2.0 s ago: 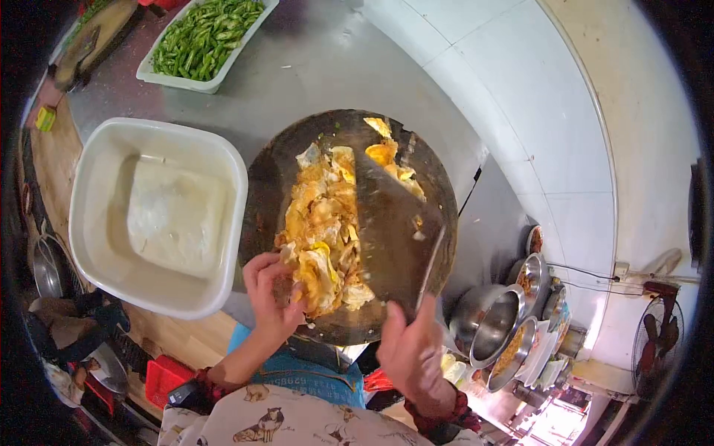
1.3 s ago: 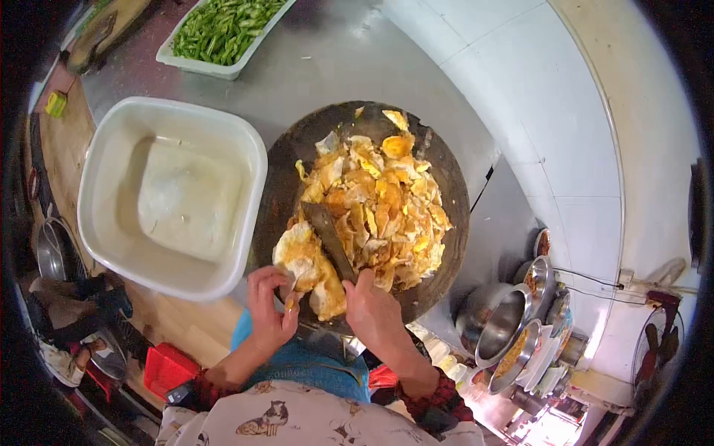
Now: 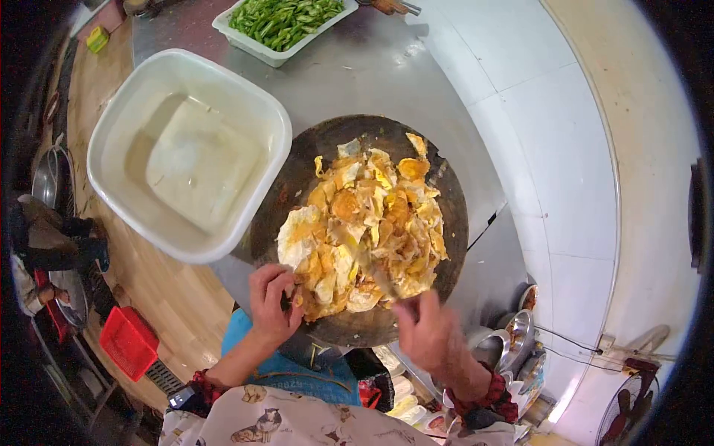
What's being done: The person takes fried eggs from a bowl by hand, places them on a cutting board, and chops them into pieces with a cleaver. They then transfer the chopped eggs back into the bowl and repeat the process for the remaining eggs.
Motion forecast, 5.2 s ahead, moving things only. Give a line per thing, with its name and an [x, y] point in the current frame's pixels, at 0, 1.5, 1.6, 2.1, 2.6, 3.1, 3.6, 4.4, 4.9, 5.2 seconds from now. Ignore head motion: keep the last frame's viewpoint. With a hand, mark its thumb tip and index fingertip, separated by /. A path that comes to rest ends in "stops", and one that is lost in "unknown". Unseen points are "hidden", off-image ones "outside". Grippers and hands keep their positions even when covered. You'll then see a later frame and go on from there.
steel cleaver with wooden handle: [366, 262] [435, 287] [439, 304] [432, 342] [401, 401] [388, 428] [396, 433] [417, 399] [345, 279] [333, 249]
handful of whole fried eggs: hidden hidden hidden [463, 362] [463, 362] [444, 362] [478, 362] [454, 283] [331, 254] [311, 239]
left hand: [296, 293]/[291, 276] [320, 291]/[312, 237] [326, 279]/[336, 230] [399, 251]/[422, 233] [504, 354]/[507, 355] [448, 358]/[456, 360] [480, 365]/[483, 359] [452, 307]/[453, 284] [323, 274]/[323, 235] [301, 269]/[308, 256]
right hand: [386, 310]/[410, 302] [426, 329]/[432, 318] [421, 343]/[425, 336] [412, 369]/[411, 363] [390, 428]/[395, 420] outside/[383, 445] outside [403, 426]/[412, 417] [346, 336]/[356, 336] [335, 303]/[344, 298]

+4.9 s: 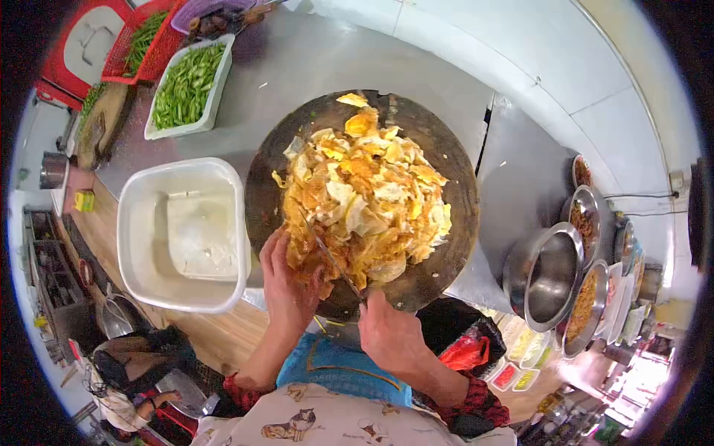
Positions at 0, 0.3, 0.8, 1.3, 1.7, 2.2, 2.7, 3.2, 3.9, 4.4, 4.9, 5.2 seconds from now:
steel cleaver with wooden handle: [335, 262] [316, 241] [306, 235] [299, 236] [306, 268] [294, 245] [337, 209] [469, 257] [392, 282] [501, 305] [576, 314] [581, 301]
pile of chopped fried eggs: [368, 198] [368, 198] [368, 198] [368, 198] [368, 198] [368, 198] [368, 198] [365, 195] [369, 196] [423, 206] [570, 273] [547, 281]
handful of whole fried eggs: [307, 248] [300, 242] [294, 245] [291, 257] [289, 263] hidden hidden hidden hidden hidden hidden hidden
left hand: [314, 267]/[286, 238] [307, 271]/[304, 258] [298, 275]/[292, 263] [293, 282]/[287, 270] [286, 295]/[279, 288] [296, 313]/[288, 308] [318, 290]/[283, 266] [351, 246]/[311, 200] [381, 258]/[358, 217] [498, 258]/[479, 201] [581, 292]/[589, 263] [562, 280]/[569, 273]
right hand: [361, 313]/[373, 309] [339, 287]/[346, 279] [320, 281]/[339, 278] [317, 282]/[335, 280] [354, 303]/[370, 294] [339, 269]/[357, 261] [366, 245]/[385, 239] [467, 291]/[459, 299] [380, 293]/[390, 285] [459, 292]/[460, 281] [573, 319]/[576, 321] [576, 319]/[579, 319]

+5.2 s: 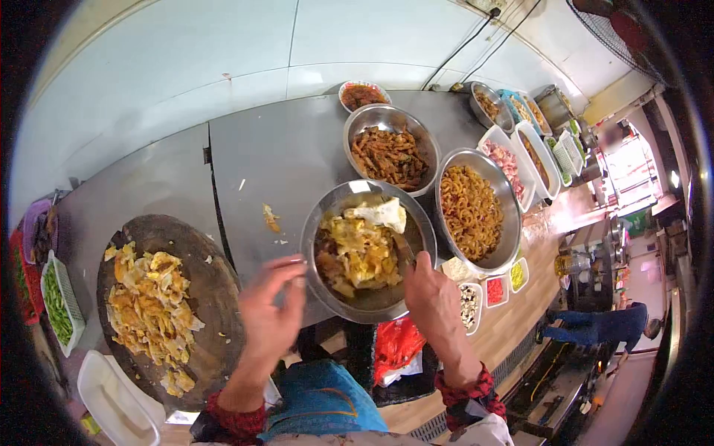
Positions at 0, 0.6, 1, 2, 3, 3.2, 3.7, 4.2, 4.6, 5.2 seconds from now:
steel cleaver with wooden handle: [404, 250] [380, 265] [441, 244] [171, 295] [345, 264] [431, 255] [418, 231] [147, 246] [144, 323] [168, 337]
scoop of chopped fried egg pieces: [150, 303] [150, 303] [150, 303] [128, 295] [279, 231] [393, 217] hidden hidden hidden hidden
small heap of chopped fried egg pieces: hidden hidden hidden hidden [157, 332] [157, 332] [157, 332] [157, 332] [152, 349] [170, 357]
left hand: [298, 282]/[301, 267] [272, 226]/[274, 220] [280, 203]/[273, 200] [151, 302]/[121, 284] [304, 263]/[266, 222] [409, 246]/[390, 208] [190, 253]/[188, 244] [135, 266]/[128, 256] [111, 308]/[109, 301] [153, 346]/[149, 334]
right hand: [414, 276]/[420, 272] [429, 286]/[428, 283] [461, 294]/[463, 289] [175, 314]/[187, 320] [328, 313]/[331, 323] [421, 282]/[425, 284] [425, 282]/[429, 276] [174, 272]/[179, 269] [176, 332]/[178, 330] [199, 365]/[200, 357]

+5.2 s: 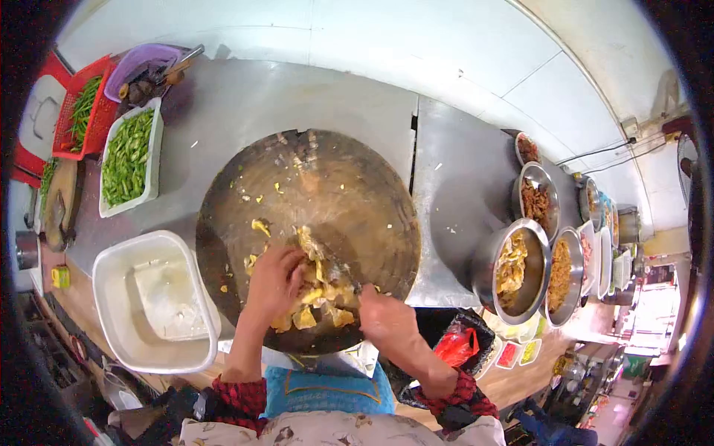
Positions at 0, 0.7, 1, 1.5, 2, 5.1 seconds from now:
steel cleaver with wooden handle: [332, 268] [339, 270] [344, 267] [538, 275] [556, 274] hidden
small heap of chopped fried egg pieces: [312, 288] [309, 249] [315, 235] [550, 245] hidden hidden
left hand: [301, 270]/[300, 254] [331, 269]/[307, 234] [333, 258]/[316, 225] [556, 268]/[567, 238] [452, 233]/[459, 222] [336, 222]/[328, 207]
right hand: [361, 309]/[369, 301] [332, 287]/[337, 298] [341, 288]/[341, 297] [539, 290]/[529, 299] [554, 302]/[551, 305] [428, 250]/[429, 248]

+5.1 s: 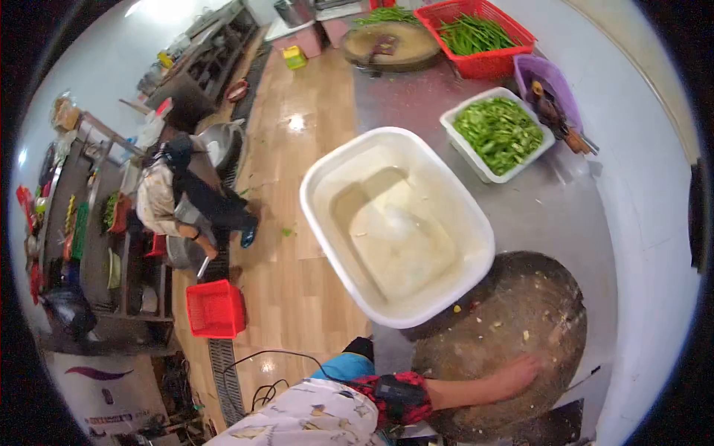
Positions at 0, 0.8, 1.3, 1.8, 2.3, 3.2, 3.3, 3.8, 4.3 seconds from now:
steel cleaver with wooden handle: hidden outside hidden outside [512, 384] stops
left hand: [533, 375]/[541, 363] [515, 351]/[522, 346] outside outside [449, 396]/[452, 391] [475, 429]/[477, 426] outside outside outside
right hand: [530, 445]/[524, 442] outside outside outside [494, 426]/[495, 424] outside outside unknown

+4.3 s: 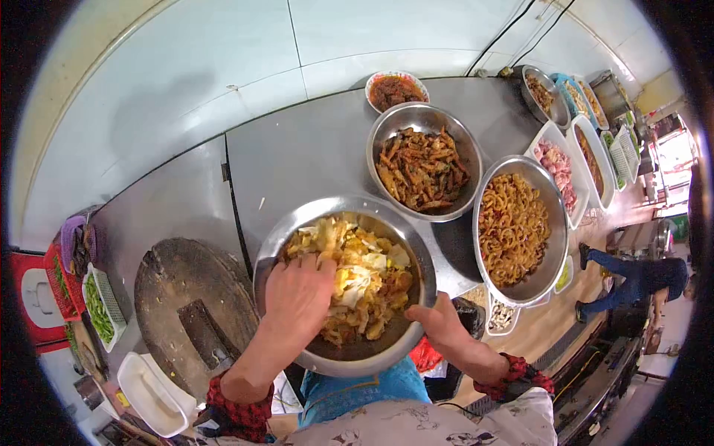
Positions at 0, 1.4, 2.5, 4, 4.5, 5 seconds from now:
pile of chopped fried eggs: [348, 281] [358, 269] [357, 277] hidden hidden hidden
left hand: [319, 287]/[321, 265] [346, 298]/[349, 265] [249, 309]/[251, 302] [229, 370]/[228, 365] unknown
right hand: [407, 312]/[401, 303] [357, 289]/[362, 279] [409, 306]/[413, 302] [398, 166]/[397, 166] unknown

